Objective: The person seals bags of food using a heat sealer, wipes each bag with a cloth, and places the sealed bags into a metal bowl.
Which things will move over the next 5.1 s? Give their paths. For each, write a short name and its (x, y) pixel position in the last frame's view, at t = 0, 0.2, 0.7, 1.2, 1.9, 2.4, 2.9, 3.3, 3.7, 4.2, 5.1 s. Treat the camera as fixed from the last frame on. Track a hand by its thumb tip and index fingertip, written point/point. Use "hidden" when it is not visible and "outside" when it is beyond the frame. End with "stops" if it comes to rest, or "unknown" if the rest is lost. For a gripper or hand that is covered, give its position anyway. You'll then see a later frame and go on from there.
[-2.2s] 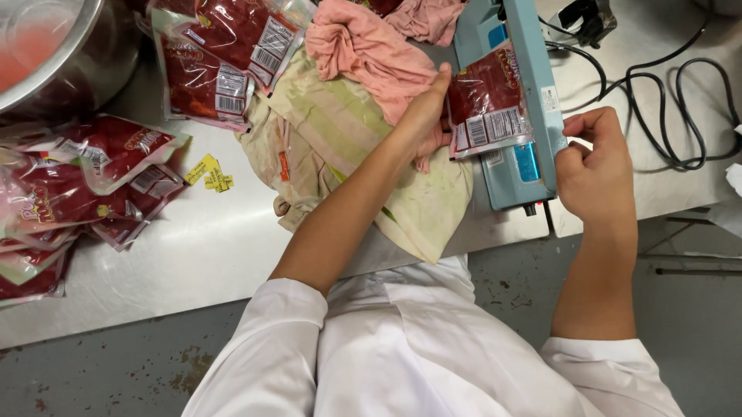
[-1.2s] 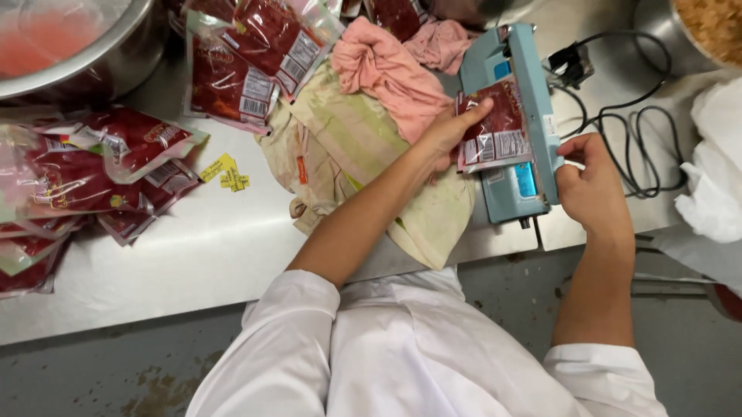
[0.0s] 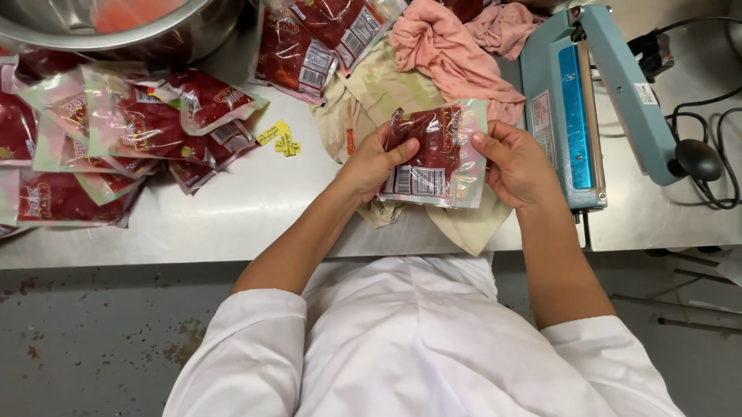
red pork tocino bag: (435, 154) (438, 154) (451, 148) (449, 165) (447, 164) (459, 158) (454, 158) (454, 136) (479, 169) (563, 108) (555, 103)
left hand: (424, 144)/(420, 124) (425, 144)/(422, 125) (420, 136)/(426, 128) (453, 170)/(443, 151) (441, 193)/(441, 161) (451, 170)/(444, 151) (439, 168)/(432, 157) (448, 177)/(467, 154) (454, 158)/(460, 163) (561, 102)/(552, 96) (556, 97)/(549, 95)
right hand: (470, 130)/(472, 139) (471, 129)/(474, 139) (468, 137)/(471, 133) (452, 154)/(458, 139) (458, 186)/(458, 166) (461, 171)/(466, 156) (469, 156)/(471, 147) (486, 126)/(462, 129) (508, 172)/(504, 172) outside (694, 108)/(695, 90)

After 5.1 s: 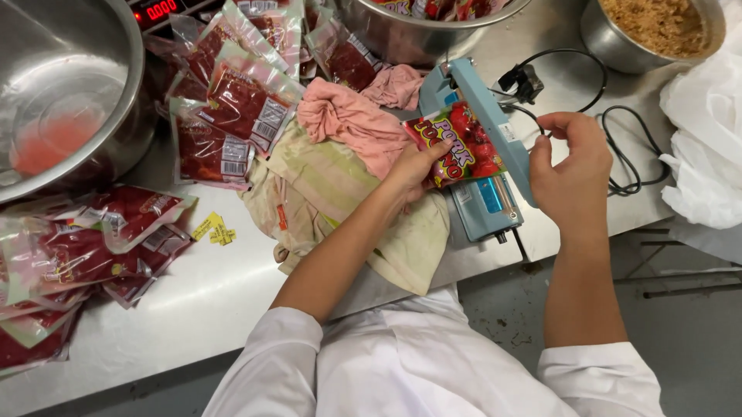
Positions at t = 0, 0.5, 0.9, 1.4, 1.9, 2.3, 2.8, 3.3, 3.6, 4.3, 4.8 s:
red pork tocino bag: (456, 145) (452, 147) (452, 145) (452, 147) (452, 146) (452, 146) (454, 148) (432, 145) (401, 197) (361, 241) (376, 223)
left hand: (453, 141)/(450, 139) (450, 141)/(441, 143) (431, 133)/(437, 143) (424, 132)/(437, 146) (424, 132)/(437, 147) (424, 133)/(437, 146) (444, 138)/(444, 142) (423, 138)/(422, 145) (385, 178)/(395, 191) (351, 229)/(366, 240) (362, 233)/(364, 212)
right hand: (545, 140)/(542, 126) (528, 183)/(521, 153) (527, 181)/(519, 157) (529, 182)/(518, 161) (528, 182)/(518, 162) (528, 183)/(517, 164) (529, 171)/(518, 157) (503, 199)/(492, 154) (409, 224)/(404, 184) (374, 243)/(363, 225) (368, 211)/(370, 205)

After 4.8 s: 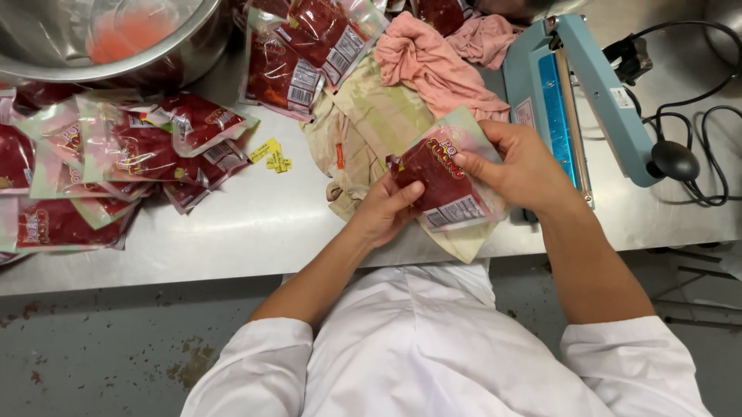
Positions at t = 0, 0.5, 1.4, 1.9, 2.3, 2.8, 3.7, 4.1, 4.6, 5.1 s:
red pork tocino bag: (446, 174) (464, 190) (406, 154) (406, 152) (407, 153) (409, 141) (401, 160) (397, 164) (391, 163) (396, 160)
left hand: (426, 182)/(430, 163) (441, 194)/(440, 179) (412, 148)/(408, 113) (410, 156)/(406, 120) (412, 157)/(407, 117) (394, 136)/(375, 85) (392, 155)/(382, 154) (387, 157)/(380, 157) (387, 178)/(386, 154) (388, 179)/(383, 153)
right hand: (447, 157)/(450, 151) (485, 154)/(473, 158) (440, 131)/(431, 142) (436, 138)/(434, 144) (429, 138)/(426, 146) (427, 139)/(428, 141) (402, 156)/(408, 152) (406, 162)/(413, 159) (406, 164)/(410, 159) (400, 188)/(402, 156)

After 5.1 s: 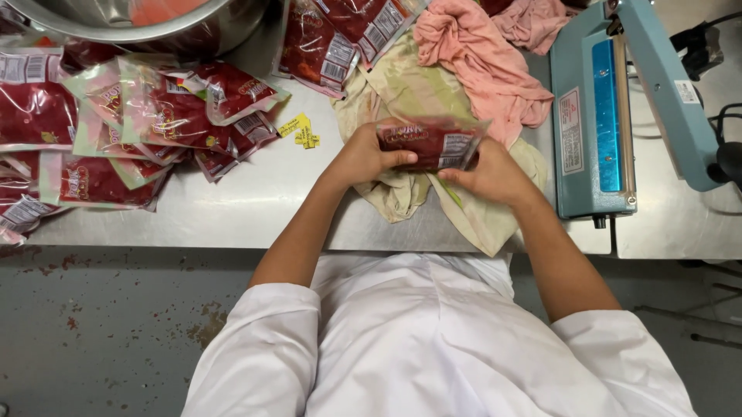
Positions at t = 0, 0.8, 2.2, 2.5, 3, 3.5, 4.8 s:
red pork tocino bag: (429, 145) (433, 147) (420, 152) (438, 155) (478, 170) (581, 237) (588, 112)
left hand: (418, 164)/(416, 137) (423, 153)/(425, 119) (406, 137)/(400, 137) (442, 141)/(431, 147) (486, 157)/(480, 163) (545, 212)/(543, 216) (575, 97)/(562, 99)
right hand: (430, 175)/(435, 141) (444, 164)/(452, 147) (427, 144)/(423, 125) (448, 153)/(458, 151) (482, 167)/(493, 169) (615, 202)/(609, 204) (696, 150)/(695, 128)

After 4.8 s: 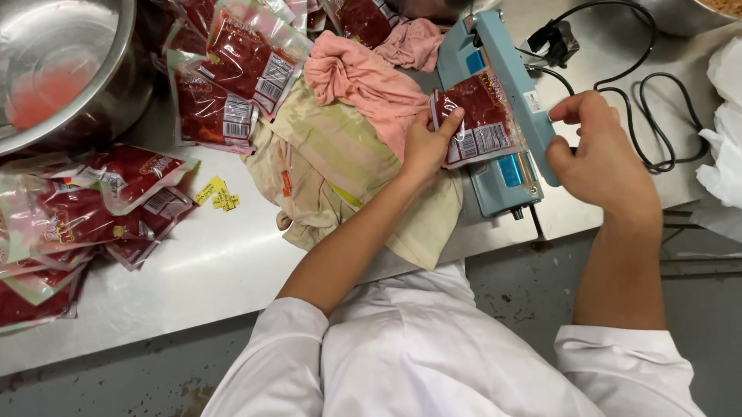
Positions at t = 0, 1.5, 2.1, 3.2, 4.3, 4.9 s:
red pork tocino bag: (477, 118) (475, 120) (473, 119) (470, 113) (340, 167) (345, 165)
left hand: (460, 108)/(454, 110) (453, 115)/(455, 114) (455, 117)/(455, 115) (464, 107)/(455, 98) (345, 156)/(335, 122) (344, 156)/(334, 121)
right hand: (560, 140)/(557, 119) (548, 156)/(546, 139) (548, 156)/(545, 140) (606, 81)/(593, 78) (361, 150)/(378, 167) (371, 155)/(377, 163)

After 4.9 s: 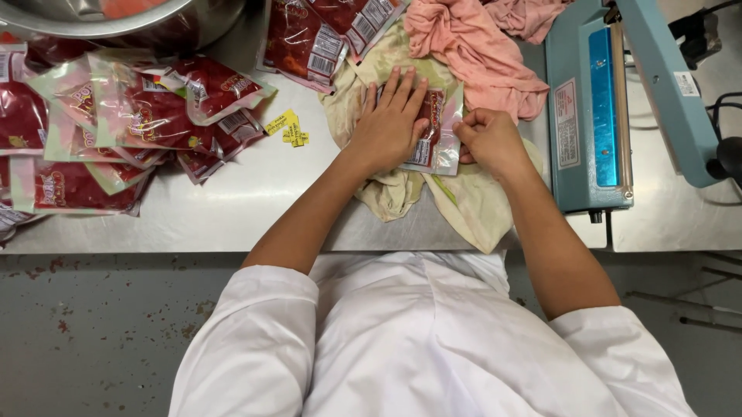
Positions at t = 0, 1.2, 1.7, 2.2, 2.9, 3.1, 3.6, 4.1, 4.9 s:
red pork tocino bag: (424, 127) (449, 113) (426, 113) outside outside outside outside outside outside
left hand: (428, 117)/(425, 78) (419, 112)/(421, 115) (400, 87)/(405, 85) outside outside outside outside outside (408, 9)/outside
right hand: (452, 123)/(458, 132) (468, 126)/(496, 64) (459, 103)/(464, 73) (455, 105)/(450, 90) (461, 159)/(450, 152) (462, 160)/(450, 153) stops

